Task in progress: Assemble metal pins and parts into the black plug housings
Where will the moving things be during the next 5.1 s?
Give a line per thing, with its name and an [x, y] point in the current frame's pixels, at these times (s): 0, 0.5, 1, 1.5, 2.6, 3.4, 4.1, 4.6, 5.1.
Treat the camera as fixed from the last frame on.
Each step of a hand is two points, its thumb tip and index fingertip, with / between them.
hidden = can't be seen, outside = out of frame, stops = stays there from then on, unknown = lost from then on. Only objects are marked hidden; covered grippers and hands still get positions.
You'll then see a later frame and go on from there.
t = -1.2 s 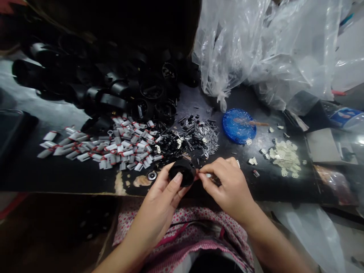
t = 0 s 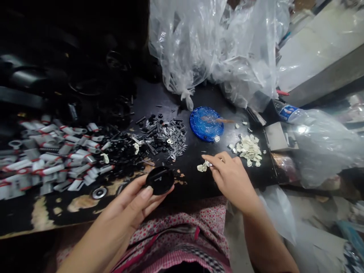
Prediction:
round black plug housing: [160, 180] [157, 177] [149, 178] [153, 182] hidden hidden hidden hidden hidden
round black plug housing: hidden hidden hidden hidden hidden [99, 205] [57, 201] [78, 197] [87, 187]
small metal hand tool: [211, 165] [211, 175] [177, 203] [169, 202] [104, 210] [133, 193] [121, 189] [152, 167] [154, 171]
small white plate with holes: [205, 166] [201, 167] [161, 188] [158, 186] hidden hidden hidden hidden hidden
left hand: [151, 182]/[159, 172] [152, 179]/[159, 170] [144, 184]/[147, 175] [153, 192]/[152, 182] outside [88, 218]/[100, 194] [49, 202]/[60, 188] [75, 195]/[85, 180] [83, 184]/[92, 179]
right hand: [214, 166]/[202, 157] [202, 172]/[199, 174] [167, 190]/[162, 193] [162, 191]/[157, 194] [69, 226]/[59, 239] [110, 206]/[112, 202] [106, 189]/[96, 189] [146, 166]/[146, 166] [130, 175]/[131, 174]

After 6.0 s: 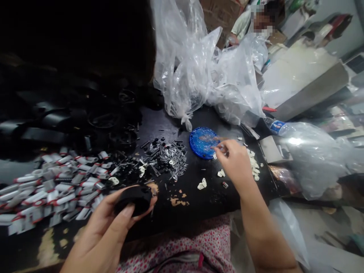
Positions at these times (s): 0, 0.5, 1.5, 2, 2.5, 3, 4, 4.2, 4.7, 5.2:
round black plug housing: [133, 201] [134, 200] [144, 215] [136, 228] [128, 212] [131, 211] [132, 229] [134, 230] [122, 228] [123, 222]
small metal hand tool: [224, 150] [220, 147] [183, 201] [187, 202] [178, 192] [173, 208] [173, 226] [168, 234] [149, 223] [173, 187]
small grey and red part: [214, 148] [203, 160] [159, 206] hidden hidden hidden hidden hidden hidden hidden
left hand: [134, 200]/[133, 188] [134, 199]/[132, 189] [142, 215]/[148, 201] [136, 225]/[143, 214] [131, 206]/[137, 197] [132, 207]/[136, 199] [133, 219]/[142, 209] [134, 219]/[143, 207] [118, 225]/[129, 213] unknown
right hand: [216, 148]/[217, 150] [214, 146]/[215, 146] [160, 210]/[161, 207] [166, 206]/[164, 208] [166, 192]/[167, 193] [160, 205]/[155, 203] [150, 223]/[146, 224] [151, 226]/[145, 226] [153, 236]/[141, 231] [169, 189]/[168, 191]

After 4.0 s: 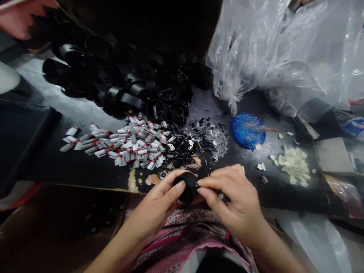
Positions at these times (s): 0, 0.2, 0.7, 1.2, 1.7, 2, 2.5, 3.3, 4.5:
round black plug housing: [186, 187] [187, 188] [177, 184] [178, 180] [180, 175] [193, 173] [197, 179] [196, 171] [194, 178]
small metal hand tool: [222, 196] [218, 201] [199, 187] [214, 165] [212, 177] [214, 182] [205, 185] [242, 179] [209, 199]
small white plate with holes: hidden hidden [243, 171] [243, 171] [243, 171] [243, 171] [243, 171] [231, 175] [197, 183]
left hand: [187, 180]/[192, 175] [188, 180]/[192, 173] [175, 181]/[181, 174] unknown
right hand: [202, 188]/[200, 187] [202, 190]/[199, 188] [203, 199]/[193, 191] [211, 166]/[209, 167] [202, 174]/[201, 175] [204, 176]/[202, 180] [201, 180]/[201, 186] [231, 177]/[230, 175] [205, 188]/[200, 190]

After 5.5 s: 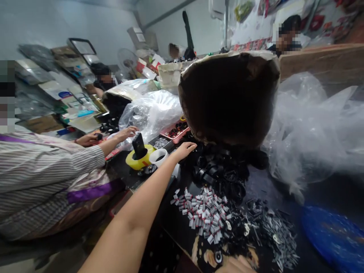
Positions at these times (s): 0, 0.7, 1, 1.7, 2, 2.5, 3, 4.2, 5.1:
round black plug housing: hidden [193, 190] [197, 201] [198, 242] [208, 227] [206, 240] [185, 228] [223, 262] [238, 258]
small metal hand tool: hidden outside outside [240, 252] [237, 248] [231, 242] hidden outside outside
small grey and red part: hidden hidden hidden hidden hidden hidden hidden [249, 267] [357, 251]
left hand: [198, 146]/[197, 142] [196, 192]/[195, 182] [200, 210]/[195, 191] [195, 242]/[196, 229] [208, 226]/[208, 217] [204, 240]/[206, 228] [187, 226]/[188, 216] [226, 260]/[225, 245] [238, 257]/[236, 246]

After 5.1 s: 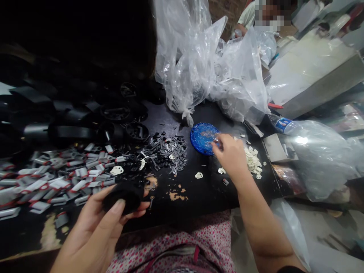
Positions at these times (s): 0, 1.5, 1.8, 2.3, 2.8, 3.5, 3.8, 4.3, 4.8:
round black plug housing: [123, 198] [111, 216] [103, 208] [121, 202] [122, 203] [129, 226] [130, 219] [115, 216] [116, 210]
small metal hand tool: [218, 143] [163, 184] [157, 183] [163, 198] [166, 200] [166, 205] [163, 219] [144, 210] [162, 190]
left hand: [121, 197]/[121, 189] [108, 213]/[117, 203] [103, 201]/[113, 193] [122, 199]/[125, 189] [122, 201]/[127, 190] [131, 213]/[141, 209] [130, 207]/[140, 198] [115, 208]/[122, 199] unknown
right hand: [214, 142]/[214, 142] [153, 186]/[152, 189] [144, 187]/[148, 186] [147, 195]/[145, 194] [149, 198]/[143, 197] [136, 226]/[144, 215] [144, 216]/[141, 218] [150, 225]/[136, 215] [154, 197]/[150, 201]

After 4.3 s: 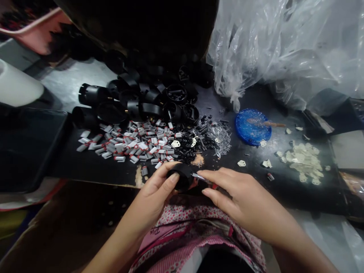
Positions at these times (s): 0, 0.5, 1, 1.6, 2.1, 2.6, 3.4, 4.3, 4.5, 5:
round black plug housing: [180, 177] [180, 173] [181, 169] [197, 169] [202, 174] [200, 168] [198, 166] [204, 175] [202, 176] [121, 207]
small metal hand tool: [201, 178] [212, 167] [213, 170] [216, 177] [211, 179] [248, 163] [223, 183] [222, 192] [221, 194] [222, 182]
small white plate with holes: [242, 163] [242, 163] [242, 163] [242, 163] [242, 163] [241, 162] [208, 174] [206, 179] [205, 180] [120, 211]
right hand: [206, 192]/[195, 180] [206, 171]/[202, 173] [201, 168]/[202, 172] [207, 172]/[203, 176] [208, 173]/[206, 182] [242, 163]/[241, 162] [213, 178]/[208, 179] [214, 183]/[207, 186] [210, 185]/[204, 189] [205, 182]/[198, 186]

